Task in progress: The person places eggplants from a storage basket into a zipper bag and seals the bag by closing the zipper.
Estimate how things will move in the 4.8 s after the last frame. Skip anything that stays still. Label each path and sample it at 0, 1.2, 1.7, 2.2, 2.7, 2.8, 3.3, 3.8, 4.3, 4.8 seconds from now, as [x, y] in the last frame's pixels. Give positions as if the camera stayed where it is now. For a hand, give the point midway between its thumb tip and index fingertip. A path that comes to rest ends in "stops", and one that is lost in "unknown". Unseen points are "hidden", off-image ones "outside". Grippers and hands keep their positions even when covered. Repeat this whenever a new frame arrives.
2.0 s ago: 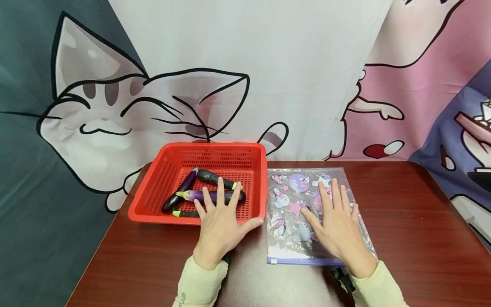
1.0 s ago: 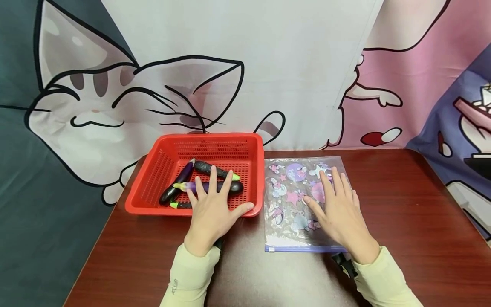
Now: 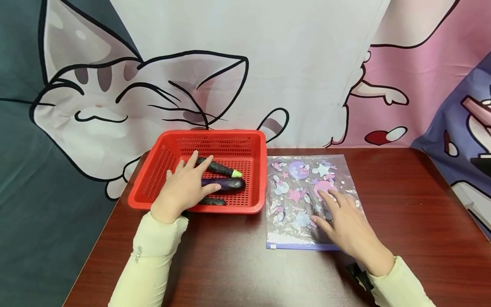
purple eggplant with yellow-green stem: [213, 184] [213, 184] [215, 184] [213, 183] [211, 181] [211, 180] [213, 179] [217, 186] [224, 193] [236, 200]
left hand: [214, 172] [211, 181] [206, 186] [203, 184] [200, 181] [200, 180] [198, 179] [202, 189] [211, 197] [222, 205]
right hand: [315, 205] [313, 245] [315, 247] [316, 244] [319, 238] [319, 238] [315, 240] [315, 236] [314, 234] [314, 231]

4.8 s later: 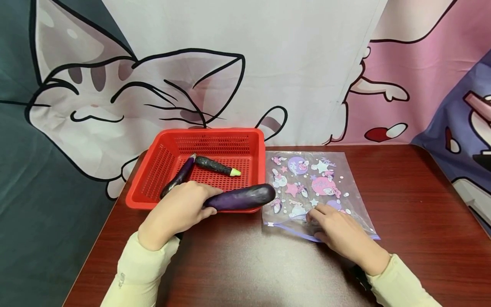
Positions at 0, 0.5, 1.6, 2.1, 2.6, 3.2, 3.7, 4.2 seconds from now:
purple eggplant with yellow-green stem: [232, 200] [248, 215] [265, 231] [270, 233] [276, 232] [280, 229] [285, 226] [288, 224]
left hand: [219, 204] [236, 217] [251, 240] [257, 243] [264, 242] [268, 241] [271, 239] [279, 232]
right hand: [312, 230] [312, 229] [309, 223] [310, 216] stops

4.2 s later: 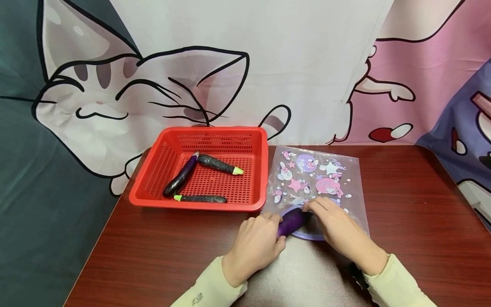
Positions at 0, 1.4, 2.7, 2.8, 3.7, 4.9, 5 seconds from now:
purple eggplant with yellow-green stem: [290, 223] [303, 217] [312, 209] [313, 208] [318, 203] [324, 197] [324, 196]
left hand: [280, 232] [289, 234] [297, 228] [298, 227] [304, 225] stops

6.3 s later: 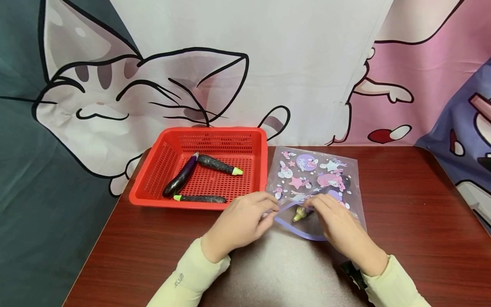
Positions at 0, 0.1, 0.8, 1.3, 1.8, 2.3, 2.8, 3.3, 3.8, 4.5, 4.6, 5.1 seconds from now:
dark glossy eggplant with pale stem: [183, 176] [183, 176] [183, 176] [183, 176] [183, 176] [183, 176] [185, 175] [184, 174] [184, 174] [184, 171] [184, 171] [186, 166]
left hand: [277, 213] [270, 206] [226, 170] [205, 157] [193, 153] [187, 164] [182, 179] [176, 189] [175, 188] [174, 186] [174, 185] [175, 181]

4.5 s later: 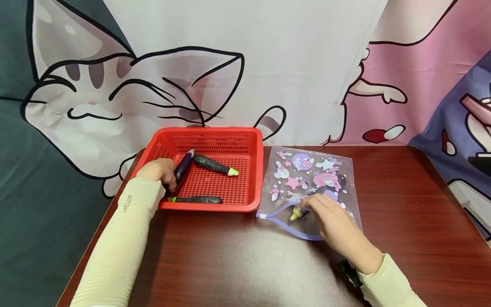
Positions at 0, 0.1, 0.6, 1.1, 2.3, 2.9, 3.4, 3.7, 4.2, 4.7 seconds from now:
dark glossy eggplant with pale stem: [179, 172] [179, 172] [181, 167] [185, 163] [206, 167] [225, 178] [241, 188] [250, 194] [262, 204] [268, 213]
left hand: [169, 187] [169, 186] [170, 182] [175, 179] [193, 186] [214, 194] [230, 203] [237, 209] [248, 220] [251, 230]

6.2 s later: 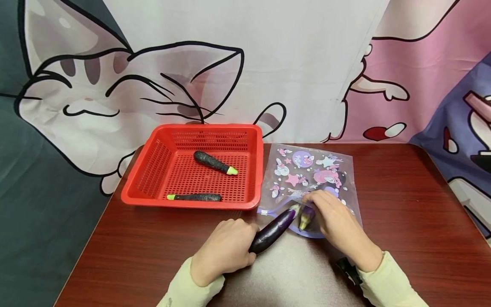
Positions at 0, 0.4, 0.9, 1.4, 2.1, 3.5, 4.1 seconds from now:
dark glossy eggplant with pale stem: [274, 230] [277, 227] [282, 224] [286, 220] [290, 214] [293, 206] [295, 204]
left hand: [250, 251] [255, 248] [263, 246] [268, 244] [274, 239] [287, 233] [292, 229]

